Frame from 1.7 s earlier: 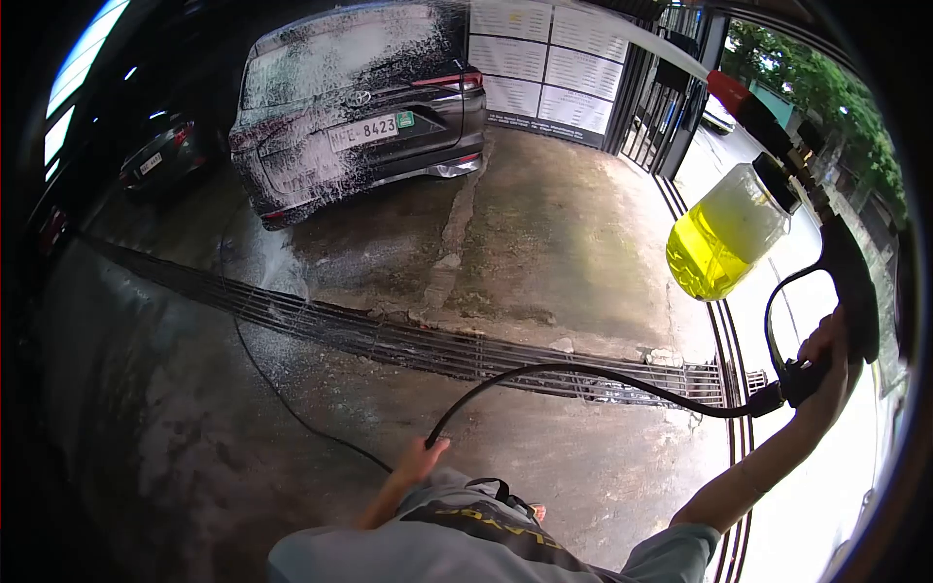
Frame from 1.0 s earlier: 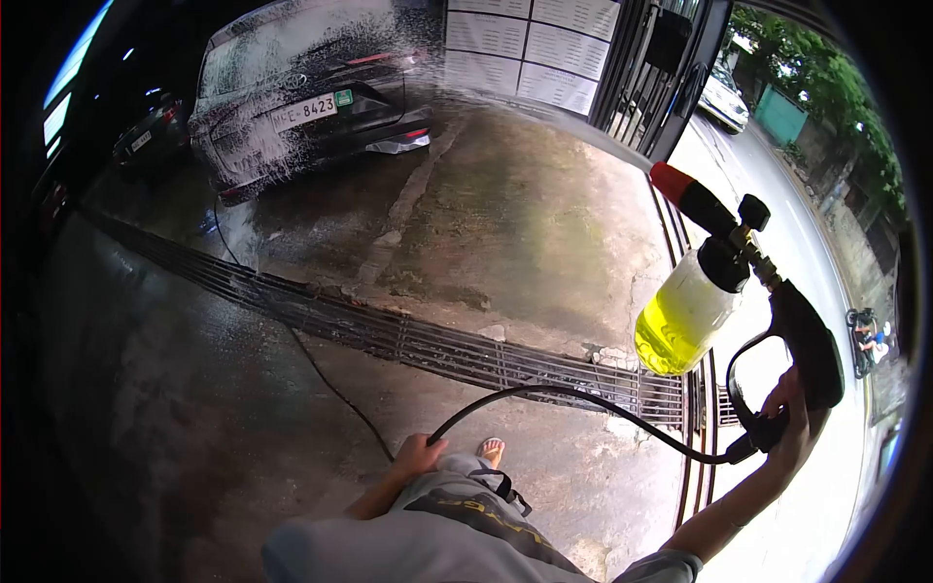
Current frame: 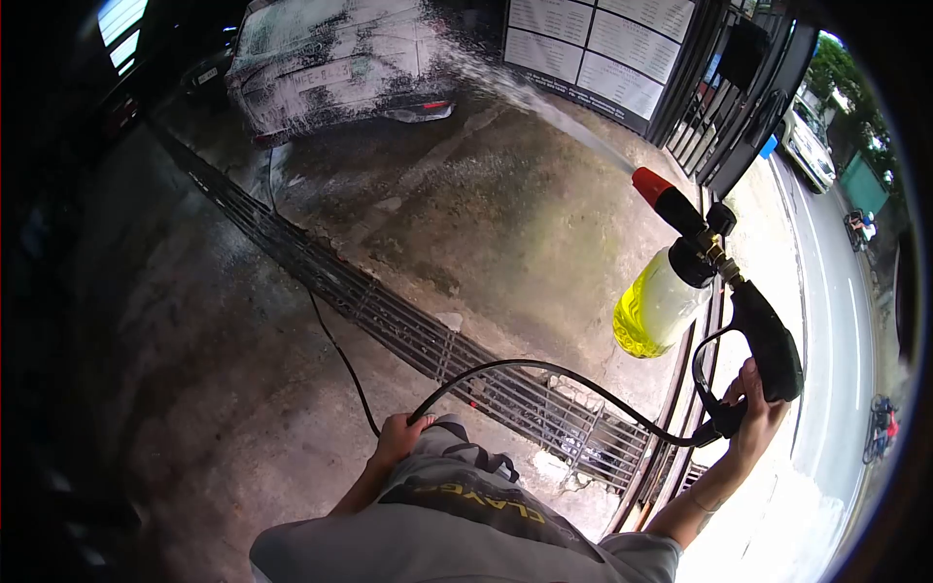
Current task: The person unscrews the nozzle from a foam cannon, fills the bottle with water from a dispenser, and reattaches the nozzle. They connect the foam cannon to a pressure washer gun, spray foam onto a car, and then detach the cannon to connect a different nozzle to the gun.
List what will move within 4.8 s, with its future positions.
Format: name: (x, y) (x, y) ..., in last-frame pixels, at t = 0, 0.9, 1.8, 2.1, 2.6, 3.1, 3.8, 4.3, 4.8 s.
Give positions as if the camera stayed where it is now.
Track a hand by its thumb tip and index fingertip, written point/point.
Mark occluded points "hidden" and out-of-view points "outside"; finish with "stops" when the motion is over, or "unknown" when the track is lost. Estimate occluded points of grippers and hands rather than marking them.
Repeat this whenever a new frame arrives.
foam cannon with yellow soap bottle: (678, 274) (660, 110) (604, 29) (577, 17) outside outside (567, 11) (580, 31) (578, 52)
black pressure washer gun: (761, 350) (719, 140) (636, 41) (605, 24) (580, 2) (572, 3) (585, 16) (598, 37) (600, 56)
black pressure hose: (532, 363) (575, 213) (555, 110) (540, 95) (519, 56) (514, 50) (531, 49) (544, 60) (544, 78)
left hand: (425, 415)/(418, 424) (494, 252)/(489, 267) (516, 136)/(515, 148) (506, 115)/(505, 123) (495, 78)/(496, 82) (494, 69)/(494, 72) (511, 57)/(510, 62) (525, 62)/(524, 68) (518, 73)/(517, 80)
right hand: (750, 356)/(753, 353) (713, 141)/(714, 147) (630, 40)/(634, 40) (602, 23)/(604, 24) (575, 0)/(579, 1) (568, 1)/(570, 3) (581, 15)/(583, 18) (595, 36)/(596, 39) (596, 55)/(598, 59)

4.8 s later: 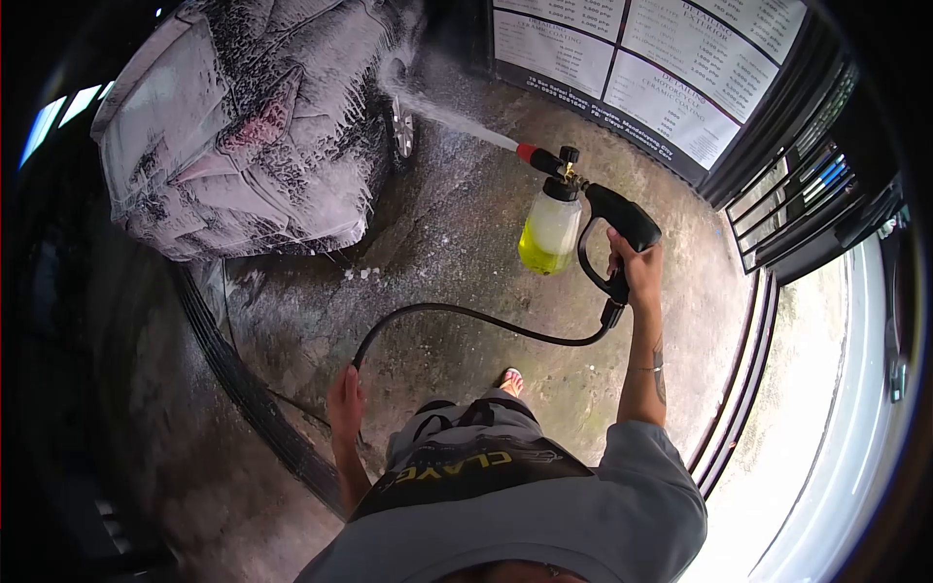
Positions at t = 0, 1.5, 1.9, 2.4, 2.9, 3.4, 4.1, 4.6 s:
foam cannon with yellow soap bottle: (555, 207) outside hidden hidden hidden hidden (64, 448) (61, 402)
black pressure washer gun: (621, 227) hidden hidden hidden hidden hidden (68, 474) (63, 419)
black pressure hose: (445, 308) (229, 504) (165, 500) (130, 490) (105, 460) (94, 457) (67, 422) (60, 396)
left hand: (349, 366)/(361, 360) (185, 483)/(193, 478) (142, 472)/(148, 467) (117, 463)/(121, 460) (100, 439)/(103, 436) (91, 438)/(94, 435) (58, 411)/(58, 409) (54, 391)/(53, 389)

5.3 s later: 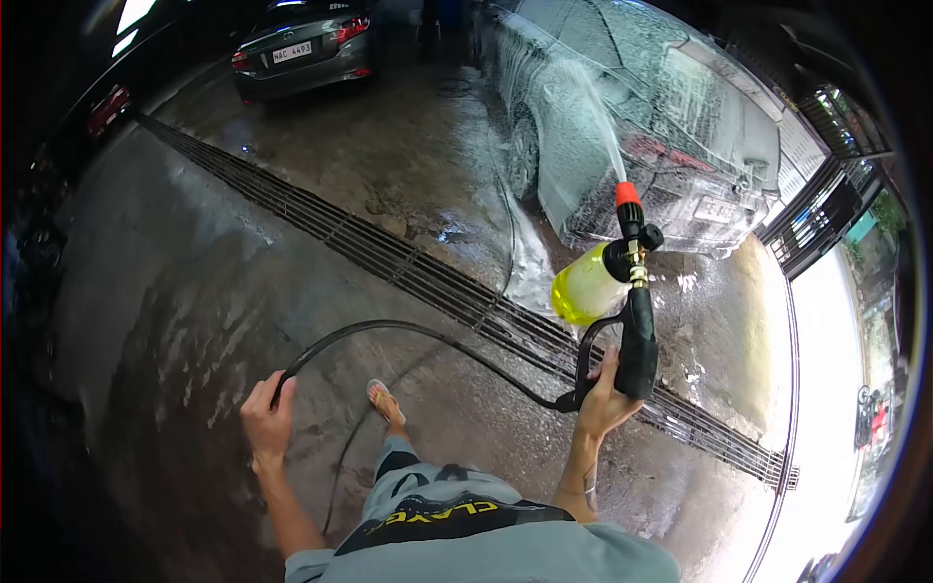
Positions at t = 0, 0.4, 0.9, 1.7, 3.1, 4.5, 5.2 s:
foam cannon with yellow soap bottle: (605, 267) (461, 107) (417, 50) (395, 22) outside outside outside
black pressure washer gun: (633, 345) (486, 138) (425, 63) (396, 27) (411, 1) outside outside
black pressure hose: (408, 325) (338, 170) (341, 94) (353, 50) (418, 18) (441, 8) (456, 11)
left hand: (288, 376)/(282, 369) (263, 198)/(260, 195) (282, 108)/(280, 108) (318, 53)/(316, 54) (403, 15)/(403, 16) (425, 5)/(423, 7) (444, 8)/(444, 11)
right hand: (611, 344)/(621, 334) (469, 138)/(476, 143) (416, 64)/(422, 65) (391, 29)/(395, 28) (412, 3)/(411, 4) outside outside

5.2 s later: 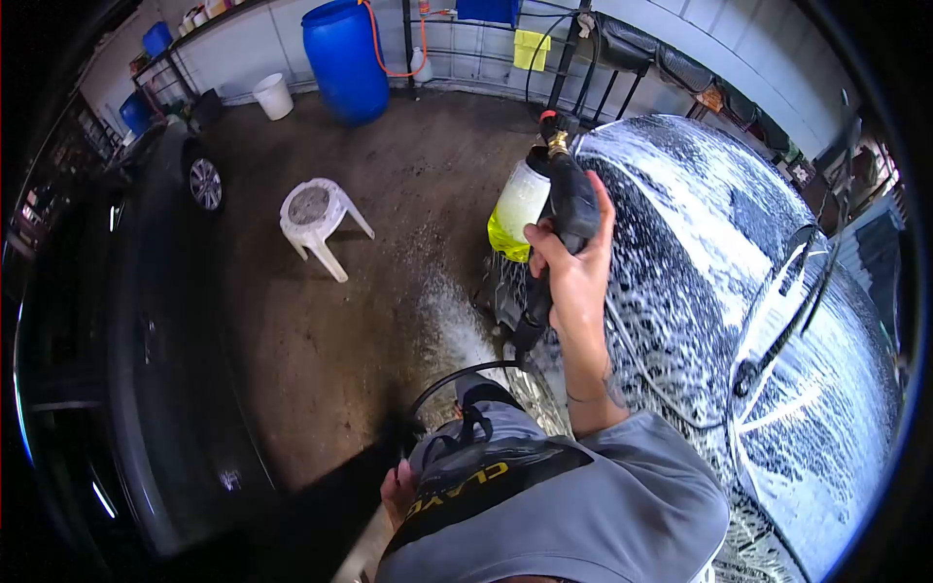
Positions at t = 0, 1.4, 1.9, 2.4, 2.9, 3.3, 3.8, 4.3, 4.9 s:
foam cannon with yellow soap bottle: (531, 187) outside outside outside outside outside outside outside outside
black pressure washer gun: (569, 211) outside outside outside outside outside outside outside (369, 0)
black pressure hose: (452, 376) (536, 18) (527, 21) (515, 16) (515, 20) (486, 23) (431, 20) (425, 19) (418, 24)
left hand: (401, 461)/(410, 469) outside outside/(502, 2) outside/(503, 2) outside/(502, 4) (486, 1)/(487, 5) (441, 5)/(444, 7) (428, 3)/(430, 5) (427, 11)/(428, 12)
right hand: (528, 228)/(587, 176) outside outside outside outside outside outside outside (368, 2)/outside

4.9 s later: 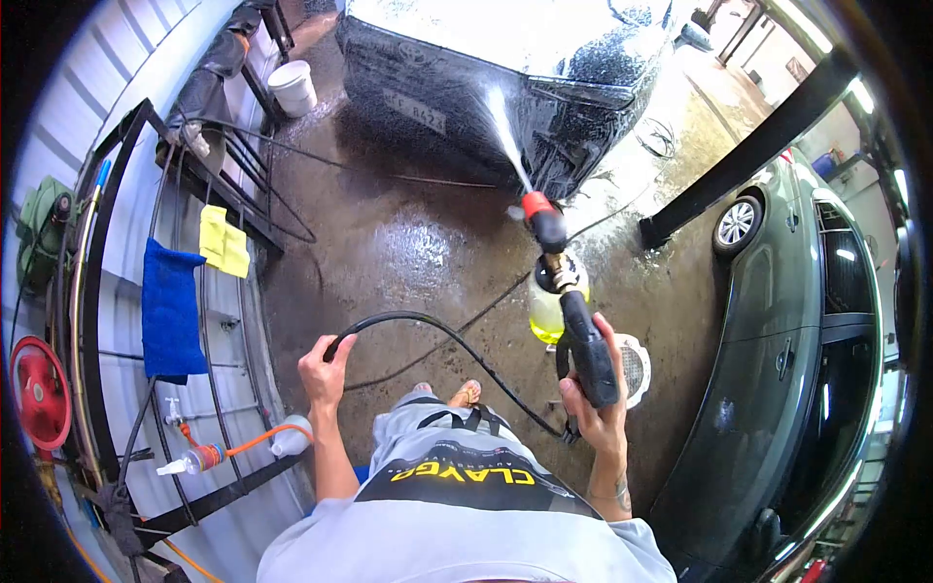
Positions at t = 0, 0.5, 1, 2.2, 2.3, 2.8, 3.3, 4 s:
foam cannon with yellow soap bottle: (554, 270) (431, 272) (595, 352) (822, 337) (822, 308) (583, 107) (521, 39) (497, 10)
black pressure washer gun: (588, 354) (496, 335) (619, 425) (797, 368) (795, 345) (659, 220) (559, 109) (508, 52)
black pressure hose: (423, 318) (382, 336) (459, 359) (553, 310) (537, 288) (434, 256) (421, 164) (390, 86)
left hand: (347, 335)/(336, 339) (298, 358)/(291, 362) (384, 361)/(371, 362) (435, 367)/(422, 363) (416, 346)/(405, 340) (356, 279)/(339, 272) (402, 159)/(396, 156) (469, 42)/(481, 53)
right hand: (563, 379)/(597, 319) (486, 367)/(504, 301) (597, 443)/(631, 394) (779, 379)/(815, 350) (773, 355)/(813, 331) (617, 231)/(686, 195) (533, 119)/(580, 95) (483, 61)/(521, 34)

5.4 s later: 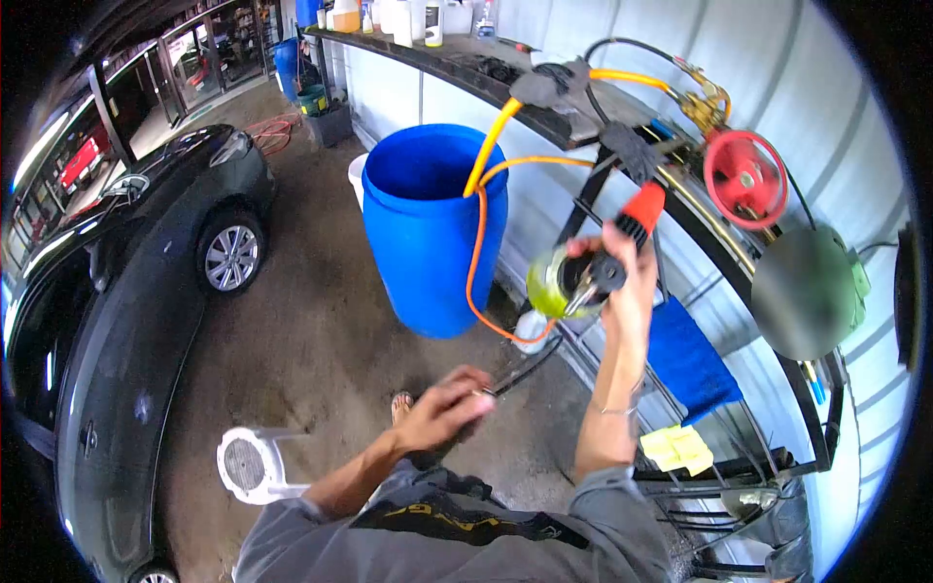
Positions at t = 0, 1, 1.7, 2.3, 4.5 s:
foam cannon with yellow soap bottle: (590, 267) (477, 27) (643, 81) (643, 81) hidden
black pressure washer gun: (455, 423) (407, 258) (642, 432) (746, 476) hidden
black pressure hose: (528, 367) (451, 263) (666, 378) (740, 432) hidden
left hand: (481, 392)/(485, 399) (424, 243)/(430, 253) (671, 423)/(666, 426) (766, 469)/(760, 473) unknown
right hand: (608, 220)/(601, 225) (468, 6)/(477, 10) (830, 399)/(834, 386) (854, 398)/(847, 395) unknown

